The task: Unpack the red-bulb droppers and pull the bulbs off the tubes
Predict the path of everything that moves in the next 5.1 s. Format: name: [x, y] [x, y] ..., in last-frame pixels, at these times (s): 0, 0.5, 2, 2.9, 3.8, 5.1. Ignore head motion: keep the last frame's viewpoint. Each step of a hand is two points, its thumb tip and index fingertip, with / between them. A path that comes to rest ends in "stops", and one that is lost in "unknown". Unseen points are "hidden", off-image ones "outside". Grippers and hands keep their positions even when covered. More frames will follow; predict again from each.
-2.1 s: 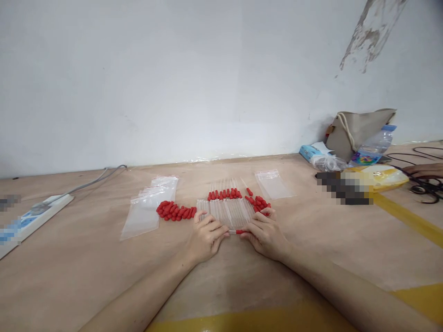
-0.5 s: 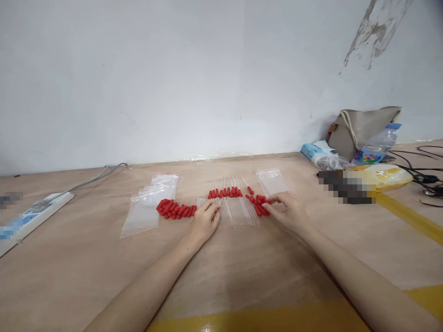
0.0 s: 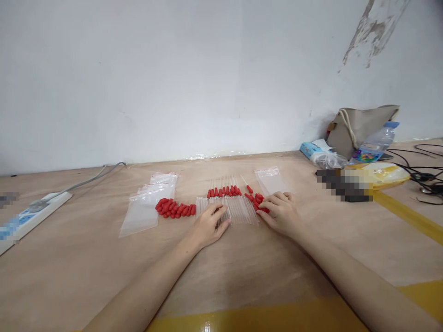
red rubber bulb: [249, 189] [249, 189] [235, 231] [274, 192] hidden hidden
clear dropper tube: [244, 180] [244, 180] [226, 231] [205, 205] hidden hidden
red rubber bulb: hidden hidden hidden [239, 191] [239, 191] [236, 219]
left hand: [228, 221]/[231, 208] [233, 228]/[228, 208] [226, 230]/[229, 229] [204, 208]/[208, 208] [211, 215]/[210, 205] [223, 225]/[229, 218]
right hand: [260, 209]/[260, 210] [255, 186]/[260, 189] [241, 229]/[239, 231] [274, 193]/[276, 194] [252, 187]/[253, 191] [241, 219]/[236, 216]

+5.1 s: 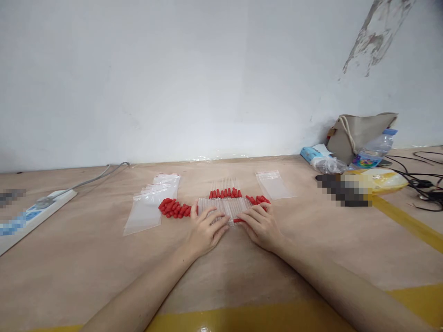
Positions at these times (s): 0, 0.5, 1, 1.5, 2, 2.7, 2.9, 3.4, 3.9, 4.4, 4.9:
red rubber bulb: [238, 220] [235, 227] [248, 219] [269, 191] [264, 201] hidden hidden hidden hidden hidden hidden
clear dropper tube: [228, 221] [227, 227] [213, 218] [202, 205] hidden hidden hidden hidden hidden hidden hidden
red rubber bulb: hidden hidden hidden hidden [240, 194] [237, 194] [236, 194] [245, 209] [236, 228] [238, 230] [269, 192]
clear dropper tube: hidden hidden hidden hidden hidden hidden hidden [233, 205] [227, 227] [227, 230] [215, 200]
left hand: [225, 225]/[231, 219] [225, 226]/[231, 226] [212, 220]/[217, 219] [199, 206]/[206, 202] [213, 217]/[212, 210] [209, 220]/[208, 200] [208, 219]/[206, 197] [212, 216]/[210, 196] [224, 226]/[225, 227] [221, 227]/[223, 228] [209, 209]/[219, 200]
right hand: [243, 220]/[238, 217] [237, 227]/[238, 227] [250, 221]/[246, 221] [270, 196]/[271, 192] [264, 204]/[262, 205] [232, 186]/[241, 190] [232, 188]/[238, 190] [243, 209]/[246, 209] [239, 228]/[240, 228] [242, 230]/[243, 232] [272, 196]/[270, 190]

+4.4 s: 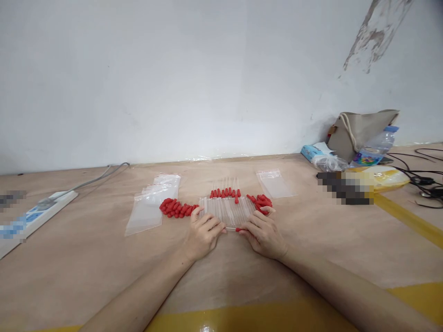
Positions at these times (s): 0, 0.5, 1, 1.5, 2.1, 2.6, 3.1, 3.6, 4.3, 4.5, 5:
red rubber bulb: [239, 230] [269, 191] [268, 195] [263, 191] hidden hidden hidden hidden hidden hidden hidden
clear dropper tube: [228, 230] [215, 200] [224, 207] hidden hidden hidden hidden hidden hidden hidden hidden
red rubber bulb: [237, 200] [237, 200] [237, 200] [237, 200] [237, 200] [237, 196] [241, 221] [241, 227] [275, 186] [272, 191] [268, 195]
clear dropper tube: hidden hidden hidden hidden hidden hidden [230, 221] [230, 227] [219, 200] [227, 198] [232, 211]
left hand: [222, 227]/[224, 228] [210, 209]/[219, 199] [231, 220]/[232, 204] [228, 223]/[228, 204] [226, 221]/[226, 206] [225, 221]/[225, 205] [226, 221]/[231, 218] [226, 225]/[228, 225] [214, 211]/[222, 198] [224, 204]/[229, 202] [240, 218]/[241, 214]
right hand: [243, 229]/[244, 231] [273, 195]/[270, 189] [267, 198]/[270, 196] [265, 193]/[266, 192] [248, 188]/[251, 193] [239, 192]/[243, 199] [247, 222]/[246, 220] [245, 228]/[243, 229] [276, 191]/[272, 184] [275, 192]/[277, 190] [267, 194]/[267, 197]

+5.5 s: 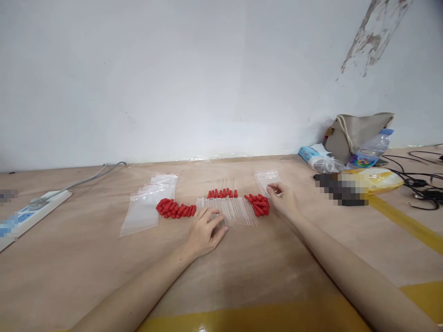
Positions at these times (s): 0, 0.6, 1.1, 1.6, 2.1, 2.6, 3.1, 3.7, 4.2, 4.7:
red rubber bulb: [236, 194] [236, 194] [246, 186] [254, 212] [243, 227] [264, 195] [271, 191] [267, 193] hidden hidden
clear dropper tube: [233, 183] [233, 183] [241, 168] [239, 208] [231, 226] [208, 203] [226, 208] hidden hidden hidden
red rubber bulb: hidden hidden hidden hidden hidden hidden [232, 193] [232, 193] [232, 193] [234, 204]
left hand: [226, 228]/[227, 217] [226, 224]/[231, 216] [234, 232]/[239, 212] [225, 220]/[226, 206] [225, 225]/[229, 226] [204, 213]/[213, 201] [226, 212]/[230, 211] [234, 224]/[234, 209] [223, 226]/[228, 222] [222, 224]/[226, 215]
right hand: [269, 187]/[267, 187] [237, 192]/[240, 191] [246, 181]/[247, 184] [253, 213]/[251, 210] [242, 228]/[247, 230] [267, 201]/[261, 194] [273, 193]/[273, 193] [267, 192]/[267, 194] [233, 189]/[238, 193] unknown

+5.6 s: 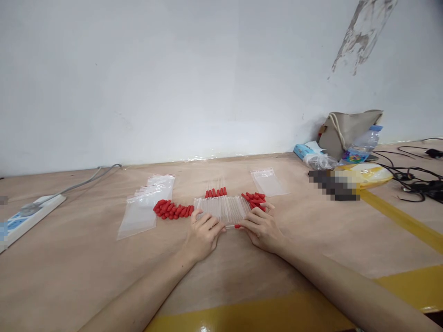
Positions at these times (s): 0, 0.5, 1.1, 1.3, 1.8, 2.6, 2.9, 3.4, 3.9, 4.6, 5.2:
red rubber bulb: [238, 226] [254, 206] [266, 189] [267, 194] [268, 201] hidden hidden hidden hidden hidden hidden
clear dropper tube: [228, 226] [212, 213] [230, 206] hidden hidden hidden hidden hidden hidden hidden hidden
red rubber bulb: [225, 191] [225, 191] [225, 191] [225, 191] [223, 189] [227, 210] [235, 222] [235, 224] [234, 230] [270, 191] [269, 195]
clear dropper tube: hidden hidden hidden hidden hidden [224, 192] [222, 216] [226, 225] [226, 230] [228, 198] hidden
left hand: [224, 227]/[225, 227] [211, 219]/[219, 211] [236, 214]/[237, 215] [242, 219]/[238, 215] [225, 189]/[222, 190] [225, 199]/[222, 194] [226, 216]/[220, 209] [226, 225]/[229, 223] [223, 229]/[224, 230] [226, 203]/[232, 201] [229, 195]/[228, 198]
right hand: [244, 225]/[241, 227] [258, 208]/[253, 204] [267, 189]/[270, 190] [269, 195]/[272, 196] [270, 194]/[271, 199] [244, 210]/[242, 206] [233, 225]/[230, 222] [237, 224]/[235, 223] [241, 227]/[239, 231] [270, 193]/[272, 191] [268, 192]/[268, 194]

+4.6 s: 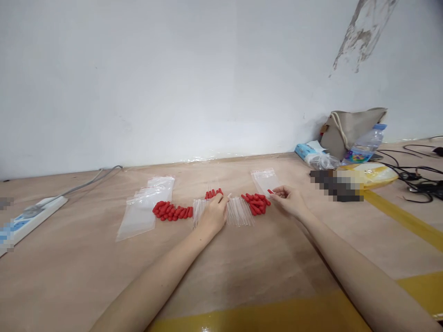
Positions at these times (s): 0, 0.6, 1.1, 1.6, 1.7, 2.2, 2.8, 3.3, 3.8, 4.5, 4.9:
red rubber bulb: [220, 192] hidden hidden [224, 190] [225, 189] [230, 188] [230, 185] [230, 183] [233, 224] [236, 236] [268, 188]
clear dropper tube: hidden hidden hidden hidden hidden hidden hidden [221, 183] [227, 223] [227, 236] [213, 205]
left hand: [225, 204]/[231, 202] [228, 196]/[228, 199] [225, 191]/[218, 186] [219, 186]/[216, 187] [219, 186]/[219, 184] [224, 182]/[225, 185] [225, 194]/[224, 193] [227, 183]/[228, 184] [226, 226]/[234, 220] [225, 236]/[224, 236] [210, 216]/[217, 209]
right hand: [270, 194]/[272, 192] [268, 193]/[268, 195] [271, 189]/[270, 196] [273, 188]/[272, 193] [273, 188]/[272, 194] [274, 188]/[273, 192] [273, 189]/[272, 196] [274, 188]/[272, 192] [236, 226]/[233, 223] [236, 234]/[244, 236] [267, 193]/[265, 194]

